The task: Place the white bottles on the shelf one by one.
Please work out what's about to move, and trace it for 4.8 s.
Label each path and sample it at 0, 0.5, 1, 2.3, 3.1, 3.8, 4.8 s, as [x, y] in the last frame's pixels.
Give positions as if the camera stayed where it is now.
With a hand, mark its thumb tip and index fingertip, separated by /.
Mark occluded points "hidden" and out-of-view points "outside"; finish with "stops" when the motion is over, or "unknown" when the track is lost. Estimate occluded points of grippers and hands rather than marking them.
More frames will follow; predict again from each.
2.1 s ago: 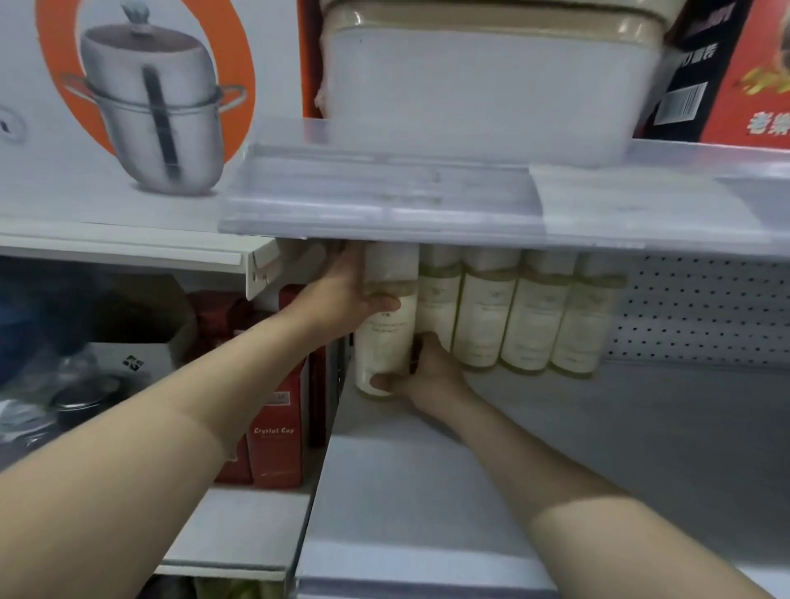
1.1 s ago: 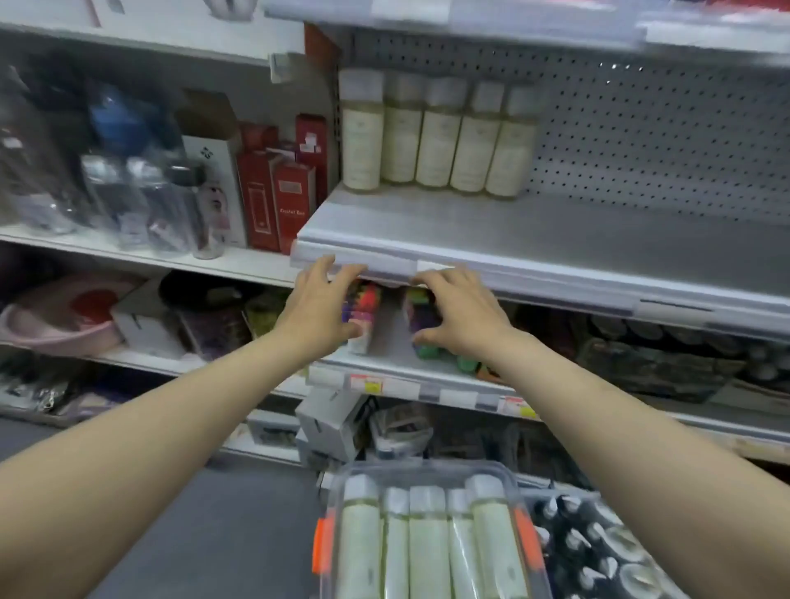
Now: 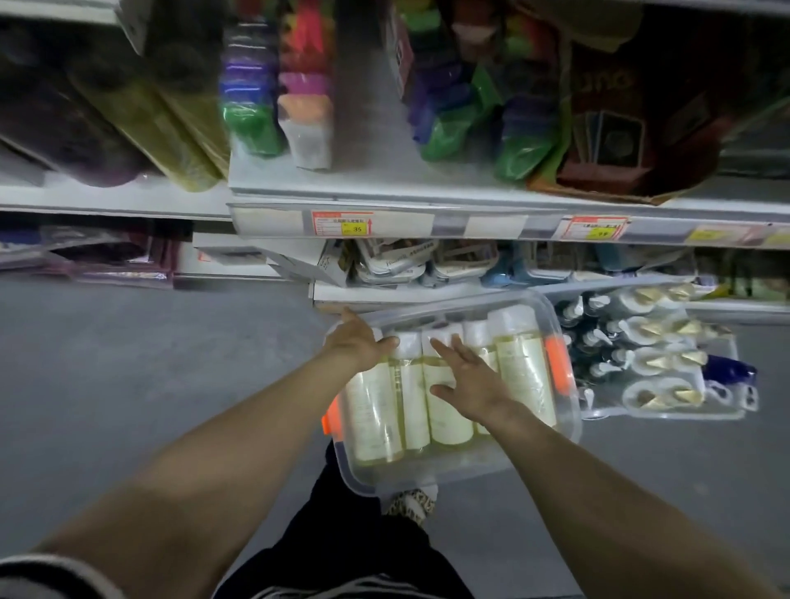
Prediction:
white-capped pale bottle: [373, 403] [374, 403] [390, 417] hidden hidden hidden hidden
left hand: [396, 334]/[340, 306] [395, 346]/[349, 329] [406, 364]/[375, 340] unknown
right hand: [432, 385]/[434, 336] [432, 384]/[435, 336] [420, 410]/[432, 356] unknown

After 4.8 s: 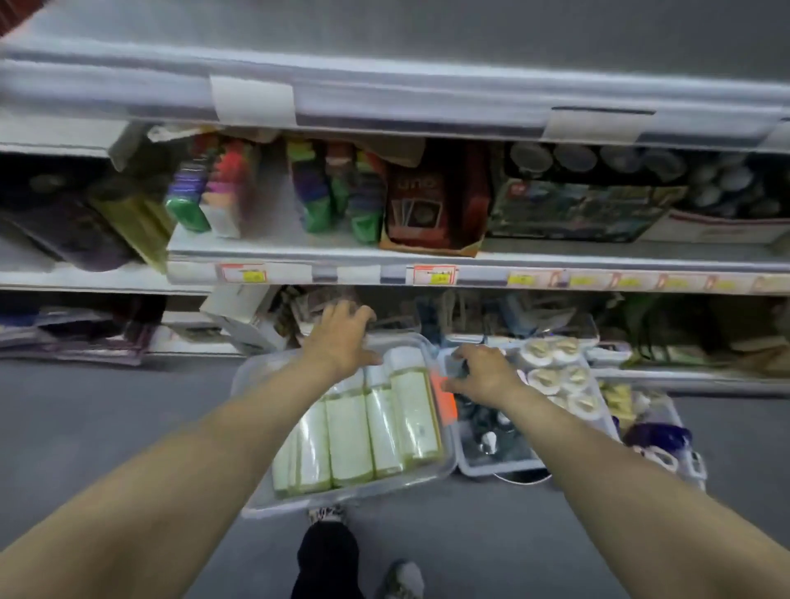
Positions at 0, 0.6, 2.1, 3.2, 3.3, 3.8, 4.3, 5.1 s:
white-capped pale bottle: [413, 405] [414, 408] [402, 414] [357, 212] [323, 154] outside outside outside
left hand: [381, 358]/[370, 314] [412, 368]/[409, 341] [399, 363]/[376, 355] [365, 139]/[344, 7] [320, 53]/outside outside outside outside
right hand: [439, 386]/[455, 360] [439, 406]/[446, 408] [440, 405]/[448, 405] [362, 305]/[375, 261] [348, 260]/[352, 226] outside outside outside

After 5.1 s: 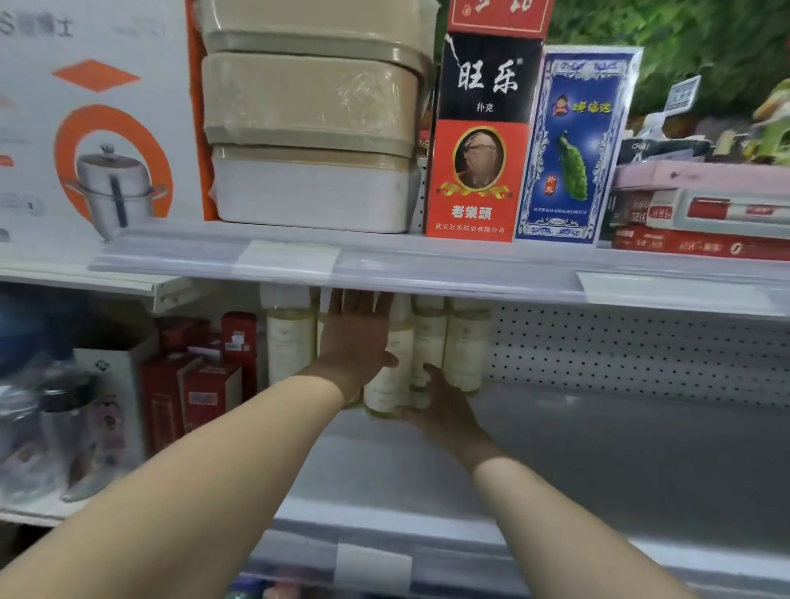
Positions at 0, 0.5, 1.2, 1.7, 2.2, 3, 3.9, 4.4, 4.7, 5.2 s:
white-capped pale bottle: outside outside outside outside outside outside outside [489, 439] [455, 393] [437, 362]
left hand: [397, 360]/[388, 277] [444, 586]/[432, 490] outside outside outside outside outside/[557, 529] [500, 411]/[499, 320] [466, 375]/[472, 310] [444, 342]/[429, 318]
right hand: [388, 408]/[420, 363] [512, 594]/[511, 495] outside outside outside outside outside [472, 498]/[495, 439] [440, 444]/[456, 405] [424, 402]/[443, 371]

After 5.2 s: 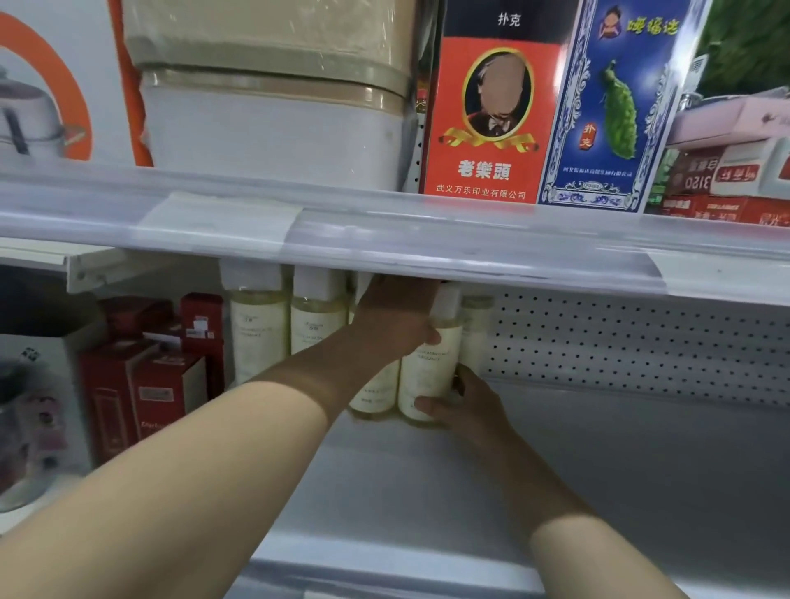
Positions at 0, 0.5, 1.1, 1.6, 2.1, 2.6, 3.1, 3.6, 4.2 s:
left hand: [440, 334]/[423, 305] [421, 406]/[421, 314] outside outside outside outside outside outside unknown
right hand: [415, 403]/[438, 366] [428, 431]/[454, 375] outside outside outside outside outside outside unknown

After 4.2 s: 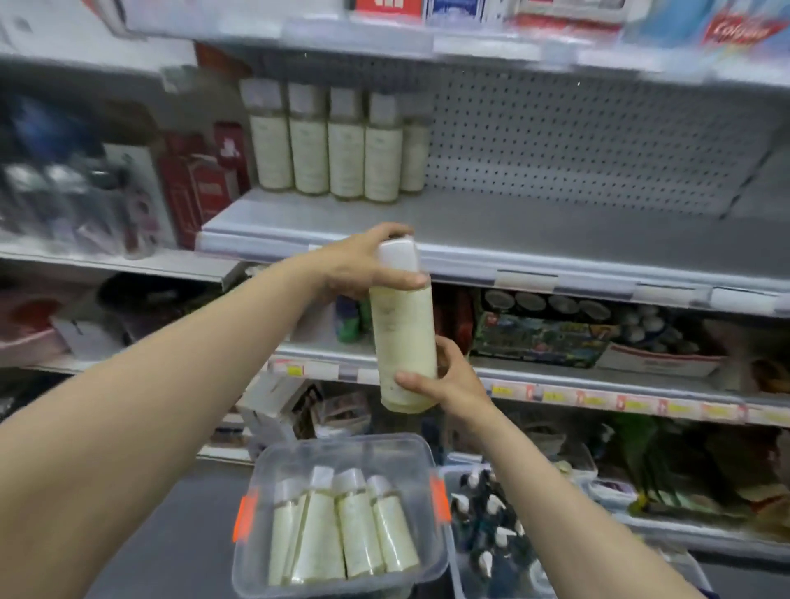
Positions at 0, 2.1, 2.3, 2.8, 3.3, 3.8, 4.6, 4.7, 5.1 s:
white-capped pale bottle: [404, 326] [422, 161] stops
left hand: [429, 281]/[414, 230] [425, 149]/[419, 140] [430, 144]/[426, 127] [400, 187]/[400, 137] [385, 311]/[379, 270] [353, 410]/[346, 374] [343, 479]/[309, 469] [344, 479]/[308, 470] [341, 483]/[305, 480]
right hand: [396, 380]/[420, 338] [412, 188]/[427, 176] [411, 189]/[434, 172] [430, 204]/[449, 173] [426, 304]/[436, 263] [413, 422]/[427, 395] [428, 501]/[438, 499] stops

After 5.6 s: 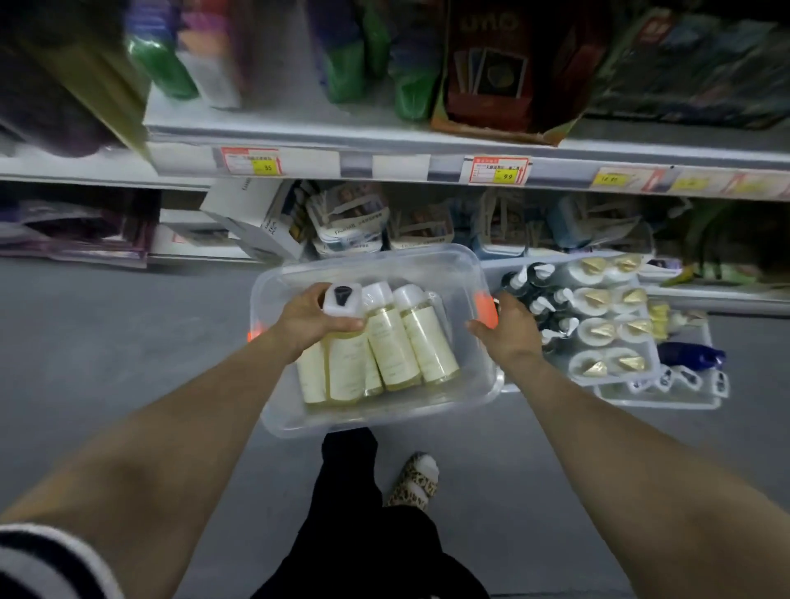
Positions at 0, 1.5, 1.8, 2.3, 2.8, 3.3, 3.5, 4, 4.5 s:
right hand: [467, 323]/[491, 303] outside outside outside unknown

